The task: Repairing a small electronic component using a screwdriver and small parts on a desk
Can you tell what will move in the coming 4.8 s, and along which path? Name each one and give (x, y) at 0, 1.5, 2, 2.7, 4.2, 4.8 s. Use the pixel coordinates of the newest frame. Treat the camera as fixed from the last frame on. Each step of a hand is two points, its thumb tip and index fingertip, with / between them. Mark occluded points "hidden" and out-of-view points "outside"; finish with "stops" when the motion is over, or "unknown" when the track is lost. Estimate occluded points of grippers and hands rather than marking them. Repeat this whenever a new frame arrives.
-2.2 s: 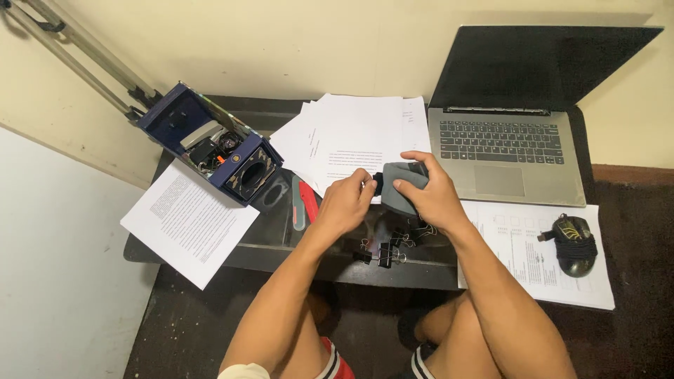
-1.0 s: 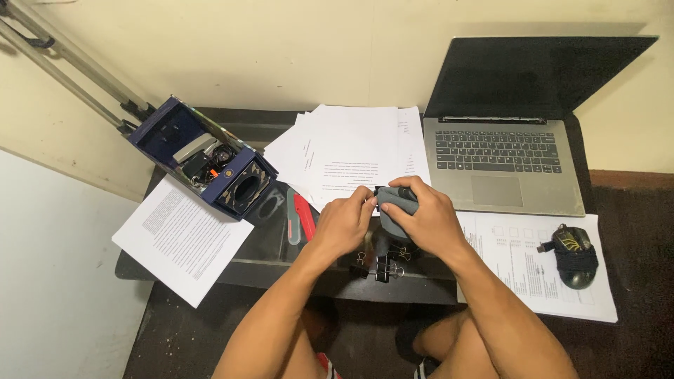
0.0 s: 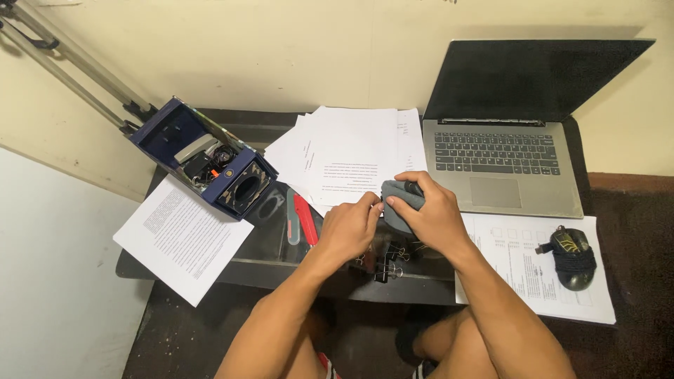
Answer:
black binder clip: (381, 204) (378, 191) (374, 188) (376, 190) (380, 193) (382, 197)
left hand: (377, 205)/(375, 208) (370, 193)/(370, 197) (365, 190)/(367, 194) (364, 193)/(368, 198) (372, 194)/(374, 198) (374, 197)/(379, 201)

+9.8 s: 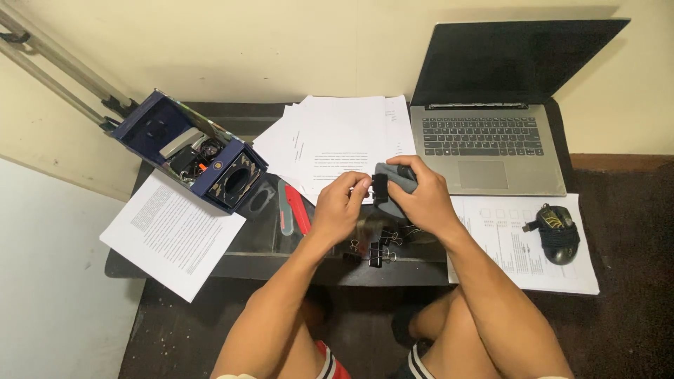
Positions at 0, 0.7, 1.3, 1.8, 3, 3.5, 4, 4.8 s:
gray pouch with black and yellow handle: (395, 186) (394, 177) (382, 179) (384, 178) (390, 184) (392, 185) (400, 184) (390, 182)
black binder clip: (379, 187) (373, 179) (363, 172) (363, 173) (367, 182) (366, 181) (367, 181) (359, 182)
left hand: (366, 180)/(371, 184) (370, 184)/(367, 179) (360, 176)/(359, 167) (360, 178)/(360, 167) (362, 185)/(367, 176) (363, 185)/(367, 174) (364, 183)/(367, 173) (359, 182)/(361, 171)
right hand: (388, 185)/(388, 162) (384, 186)/(393, 148) (377, 190)/(377, 157) (383, 191)/(380, 158) (393, 194)/(382, 171) (397, 194)/(387, 171) (404, 191)/(401, 171) (392, 189)/(383, 165)

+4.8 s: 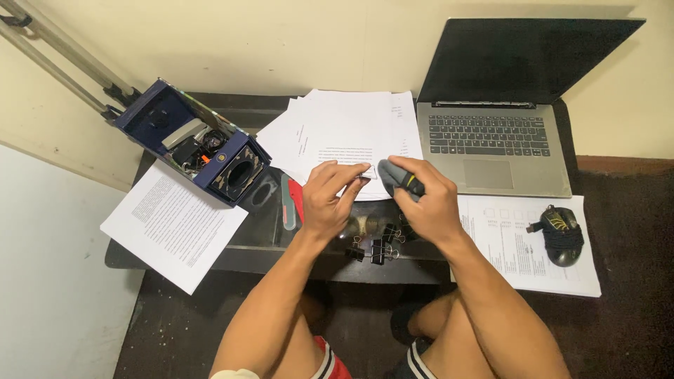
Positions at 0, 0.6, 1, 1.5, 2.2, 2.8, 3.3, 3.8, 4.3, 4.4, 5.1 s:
gray pouch with black and yellow handle: (397, 178) (404, 179) (404, 176) (392, 184) (401, 177) (393, 184) (396, 189) stops
left hand: (365, 178)/(368, 166) (369, 180)/(372, 170) (373, 182)/(378, 172) (362, 177)/(367, 168) (382, 193)/(373, 167) (365, 184)/(366, 167) (368, 189)/(372, 174) stops
right hand: (399, 185)/(391, 161) (405, 185)/(400, 161) (403, 184)/(399, 160) (393, 192)/(389, 169) (393, 181)/(399, 164) (386, 191)/(382, 172) (387, 197)/(384, 178) stops

